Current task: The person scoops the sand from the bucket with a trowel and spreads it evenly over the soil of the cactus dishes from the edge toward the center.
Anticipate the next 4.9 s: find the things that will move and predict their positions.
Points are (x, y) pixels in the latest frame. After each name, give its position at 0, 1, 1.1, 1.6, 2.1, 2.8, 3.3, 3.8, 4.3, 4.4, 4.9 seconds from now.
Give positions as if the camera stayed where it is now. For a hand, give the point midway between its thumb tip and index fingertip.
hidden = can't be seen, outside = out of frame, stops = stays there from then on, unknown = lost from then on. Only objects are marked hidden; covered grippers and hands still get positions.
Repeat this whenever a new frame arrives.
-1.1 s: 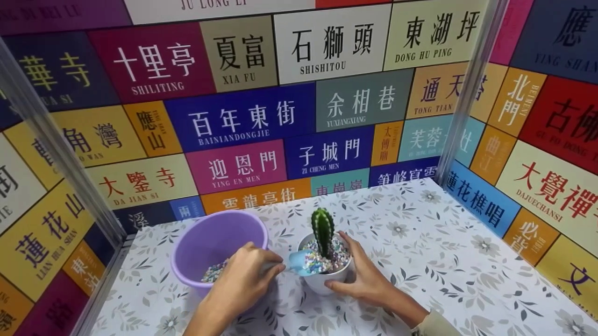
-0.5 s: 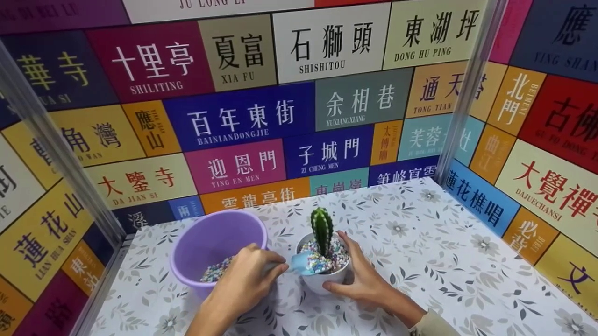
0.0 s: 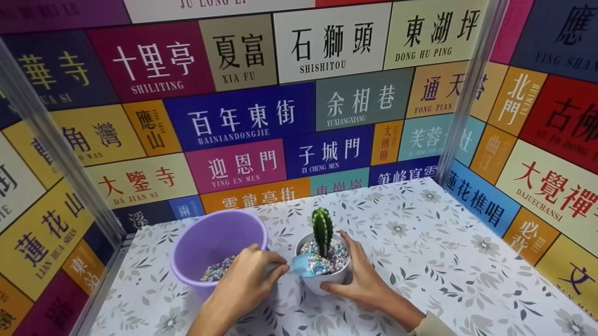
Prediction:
light blue plastic trowel: (299, 265) (303, 268) (302, 268) (296, 269) (288, 262) (283, 255) (281, 253) (280, 254) (290, 254) (289, 253) (285, 243)
left hand: (295, 263) (300, 263) (298, 263) (291, 267) (278, 259) (276, 255) (275, 254) (274, 253) (280, 252) (279, 250) (275, 242)

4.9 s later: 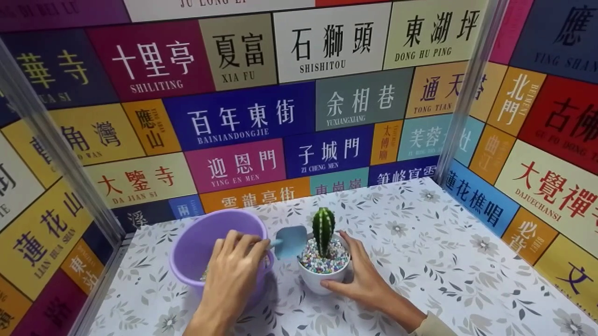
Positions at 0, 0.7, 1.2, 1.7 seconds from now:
light blue plastic trowel: (285, 243) (262, 229) (237, 231) (225, 236)
left hand: (274, 241) (246, 236) (221, 240) (207, 243)
right hand: (337, 250) (338, 248) (343, 237) (351, 230)

